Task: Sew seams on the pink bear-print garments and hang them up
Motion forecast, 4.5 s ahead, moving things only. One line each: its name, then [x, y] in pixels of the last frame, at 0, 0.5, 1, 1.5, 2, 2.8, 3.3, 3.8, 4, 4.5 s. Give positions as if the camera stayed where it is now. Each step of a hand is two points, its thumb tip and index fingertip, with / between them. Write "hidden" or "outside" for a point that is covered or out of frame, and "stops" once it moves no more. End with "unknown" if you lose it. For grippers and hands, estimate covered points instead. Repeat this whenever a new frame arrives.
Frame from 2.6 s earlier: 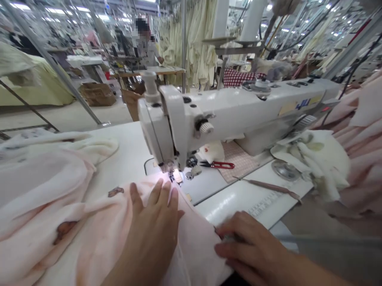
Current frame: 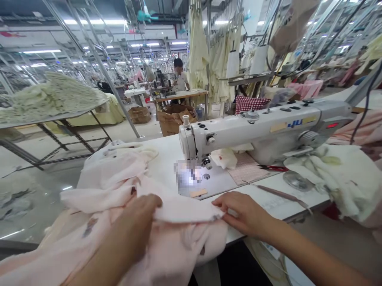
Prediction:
pink bear-print garment: [161, 242] [190, 249] [188, 237] [185, 239] [186, 243] [173, 221] [182, 218] [160, 203] [161, 200] [160, 195]
left hand: [148, 211]/[157, 209] [160, 222]/[174, 226] [156, 201]/[154, 184] [165, 212]/[149, 193] [166, 215]/[169, 213] [187, 186]/[192, 189] [187, 181]/[188, 184] [196, 191]/[195, 181] [198, 190]/[195, 180] [203, 188]/[200, 189]
right hand: [224, 211]/[226, 214] [242, 220]/[226, 221] unknown

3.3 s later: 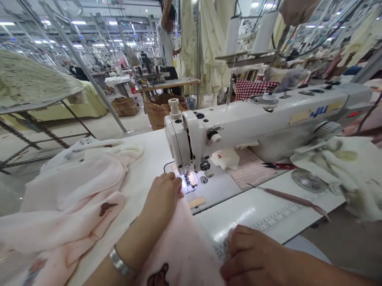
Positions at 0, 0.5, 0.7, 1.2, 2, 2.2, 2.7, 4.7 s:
pink bear-print garment: [173, 250] [141, 230] [141, 226] [139, 218] [147, 210] [142, 198] [135, 192] [121, 275]
left hand: [179, 191]/[180, 194] [191, 204]/[189, 188] [193, 202]/[190, 187] [201, 202]/[197, 201] [212, 241]/[207, 225] [195, 207]/[198, 204] [185, 191]/[190, 191] [132, 154]/[135, 152]
right hand: outside [245, 282]/[236, 280] [247, 278]/[235, 275] [221, 229]/[215, 236] [215, 227]/[210, 222] [201, 204]/[199, 202] [196, 195]/[193, 190] outside/[199, 214]

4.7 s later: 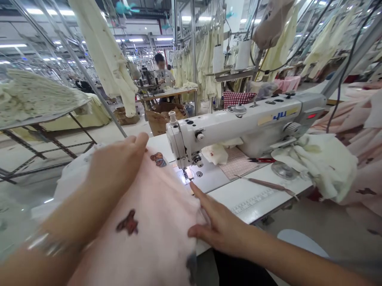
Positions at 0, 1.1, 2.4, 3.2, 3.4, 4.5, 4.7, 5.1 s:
pink bear-print garment: [143, 222] [143, 206] [143, 210] [142, 192] [143, 191] [141, 200] [137, 201] [137, 205]
left hand: [146, 151]/[147, 150] [181, 196]/[185, 199] [186, 190]/[191, 194] [184, 188]/[188, 184] [183, 190]/[190, 188] [183, 212]/[186, 195] [158, 224]/[158, 200] [173, 203]/[178, 201]
right hand: [195, 237]/[192, 190] [196, 236]/[192, 239] [209, 223]/[203, 226] [196, 199]/[195, 201] [200, 202]/[196, 202] [152, 193]/[142, 188] [142, 187]/[135, 180] [199, 192]/[195, 192]

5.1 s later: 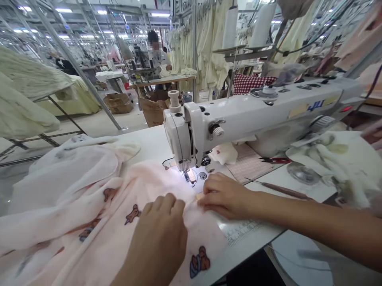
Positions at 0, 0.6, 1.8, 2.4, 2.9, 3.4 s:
pink bear-print garment: [122, 222] [131, 208] [137, 199] [146, 182] [145, 210] [135, 213]
left hand: [172, 217]/[178, 212] [182, 199]/[185, 198] [189, 199]/[193, 187] [164, 220]/[178, 200] [193, 208]/[196, 197] [190, 200]/[189, 189]
right hand: [205, 202]/[200, 201] [202, 211]/[196, 203] unknown

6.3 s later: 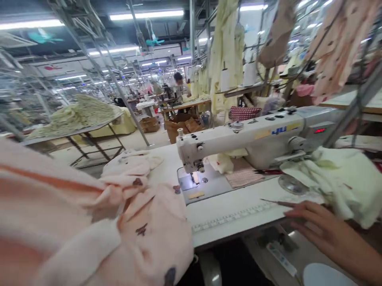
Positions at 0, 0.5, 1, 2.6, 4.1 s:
pink bear-print garment: hidden outside outside [153, 223] [154, 231]
long metal tweezers: [289, 205] [281, 205] [272, 204] stops
right hand: [286, 224]/[277, 221] outside outside [210, 214]/[193, 204] [182, 251]/[177, 260]

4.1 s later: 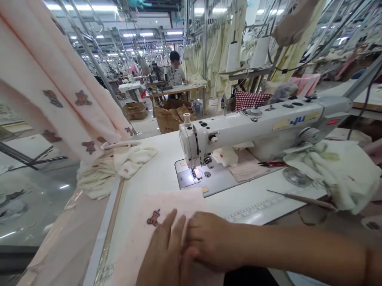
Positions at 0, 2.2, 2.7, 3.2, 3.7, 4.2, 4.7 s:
pink bear-print garment: [152, 234] [175, 208] stops
small plain pink fabric pieces: hidden hidden hidden [264, 187] [283, 188] [310, 181] [286, 238]

